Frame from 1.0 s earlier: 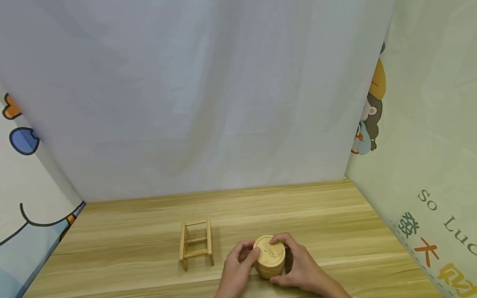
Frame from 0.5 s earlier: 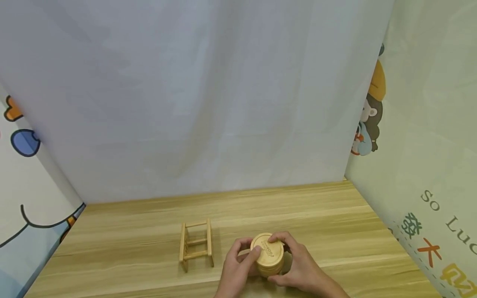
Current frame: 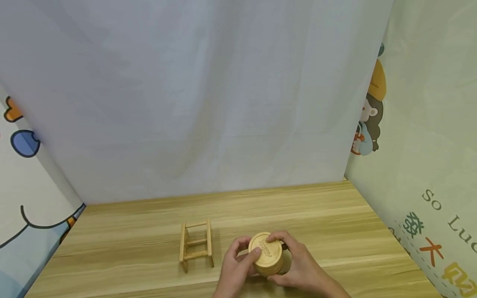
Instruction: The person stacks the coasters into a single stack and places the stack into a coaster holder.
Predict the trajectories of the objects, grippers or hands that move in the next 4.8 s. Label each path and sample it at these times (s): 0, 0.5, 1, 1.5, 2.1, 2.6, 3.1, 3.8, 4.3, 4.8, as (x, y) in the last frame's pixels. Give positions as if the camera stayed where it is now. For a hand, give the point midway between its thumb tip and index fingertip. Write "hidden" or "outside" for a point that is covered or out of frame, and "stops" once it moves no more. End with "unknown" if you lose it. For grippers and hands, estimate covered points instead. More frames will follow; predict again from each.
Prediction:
stack of round wooden coasters: (266, 253) (265, 252) (264, 248) (268, 247) (274, 250) (277, 251) (278, 250) (278, 251) (267, 246) (256, 245)
left hand: (254, 237) (254, 236) (251, 232) (251, 234) (259, 238) (261, 239) (262, 239) (258, 241) (247, 235) (237, 231)
right hand: (263, 252) (262, 250) (261, 241) (261, 239) (262, 241) (263, 241) (265, 241) (263, 243) (253, 239) (241, 238)

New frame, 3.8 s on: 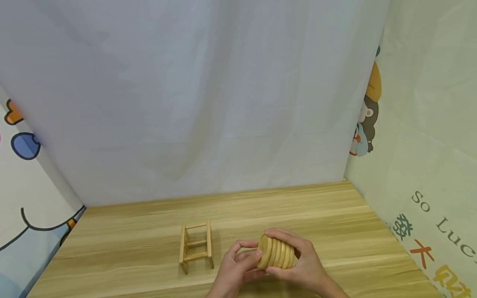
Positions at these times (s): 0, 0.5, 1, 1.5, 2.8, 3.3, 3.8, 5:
stack of round wooden coasters: (277, 252) (266, 247) (255, 246) (244, 244) (206, 234) (199, 235) (193, 235) (193, 242)
left hand: (256, 242) (246, 236) (236, 232) (229, 230) (191, 219) (186, 219) (180, 220) (180, 223)
right hand: (261, 244) (252, 240) (240, 239) (229, 238) (194, 230) (187, 231) (181, 230) (181, 238)

